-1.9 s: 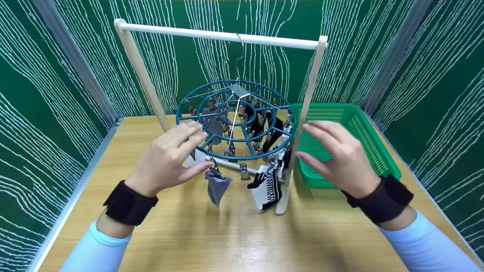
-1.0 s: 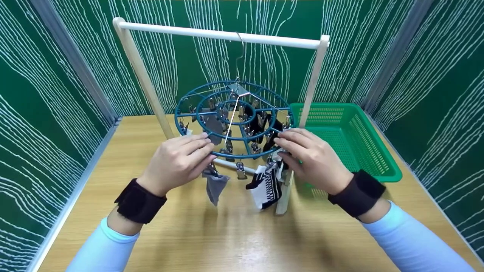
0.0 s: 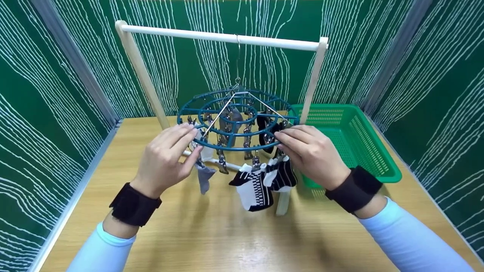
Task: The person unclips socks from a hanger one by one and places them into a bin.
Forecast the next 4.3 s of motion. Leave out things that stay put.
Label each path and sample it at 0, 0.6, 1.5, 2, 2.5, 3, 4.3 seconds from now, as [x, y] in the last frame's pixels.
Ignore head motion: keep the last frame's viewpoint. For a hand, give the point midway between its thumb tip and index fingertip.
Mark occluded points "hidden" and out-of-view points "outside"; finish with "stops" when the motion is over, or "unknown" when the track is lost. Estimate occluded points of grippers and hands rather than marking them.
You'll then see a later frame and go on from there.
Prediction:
black and white checkered sock: [253, 188] [253, 188] [253, 188] [253, 188] [253, 188] [245, 184] [243, 186]
left hand: [209, 138] [246, 157] [262, 157] [261, 158] [257, 159] stops
right hand: [287, 139] [283, 136] [280, 137] [284, 147] [272, 182] [265, 180] [255, 196]

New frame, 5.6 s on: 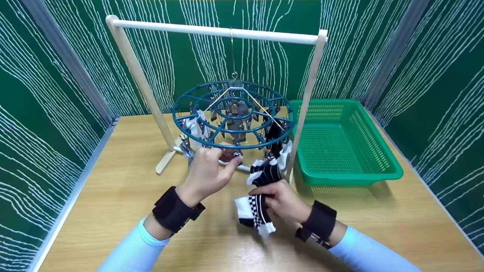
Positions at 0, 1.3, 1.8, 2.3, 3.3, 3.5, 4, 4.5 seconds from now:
black and white checkered sock: [254, 213] [321, 161] [333, 132] [331, 130] [313, 160] [313, 161] [314, 161] [324, 160]
right hand: [269, 195] [335, 142] [350, 114] [346, 113] [328, 148] [329, 152] [327, 154] [321, 130]

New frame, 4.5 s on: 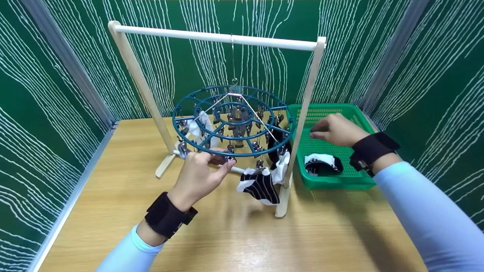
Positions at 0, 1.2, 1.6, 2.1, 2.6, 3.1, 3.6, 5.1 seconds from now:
left hand: [243, 159] [238, 157] [230, 161] [227, 150] [226, 149] [219, 145] [240, 165] [248, 167]
right hand: [319, 134] [288, 145] [284, 143] [282, 141] [276, 142] [276, 143] [275, 144] [279, 171]

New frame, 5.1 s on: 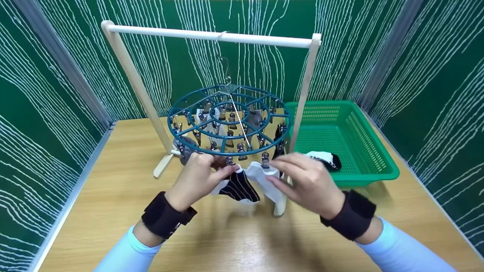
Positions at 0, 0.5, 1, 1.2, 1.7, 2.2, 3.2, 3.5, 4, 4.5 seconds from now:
black sock with white stripes: [239, 187] [239, 187] [239, 184] [239, 184] [238, 187] [238, 188] [285, 197] [306, 177] [331, 142] [328, 123]
right hand: [276, 169] [266, 187] [256, 192] [253, 192] [255, 193] [260, 193] [287, 179] [310, 160] [336, 125] [343, 111]

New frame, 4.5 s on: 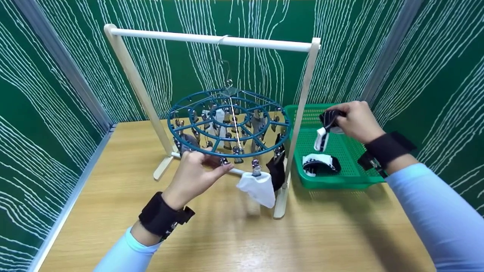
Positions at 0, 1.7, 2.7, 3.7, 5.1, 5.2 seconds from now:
black sock with white stripes: [327, 125] [311, 153] [320, 158] stops
left hand: [241, 164] [239, 165] [234, 165] [235, 162] [228, 150] [226, 150]
right hand: [342, 114] [332, 157] [326, 124] [290, 145] [277, 142] [276, 141]

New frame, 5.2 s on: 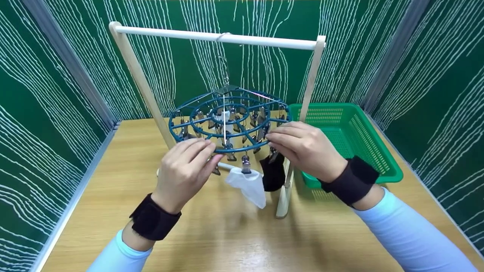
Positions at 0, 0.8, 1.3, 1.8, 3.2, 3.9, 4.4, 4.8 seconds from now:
plain white sock: [247, 186] [247, 186] [247, 186] [247, 186] [240, 186] [239, 184] [239, 188] [237, 194]
left hand: [229, 149] [215, 146] [229, 160] [246, 163] stops
right hand: [279, 140] [278, 140] [277, 141] [277, 142] [265, 195] [253, 194] [254, 195] [260, 201]

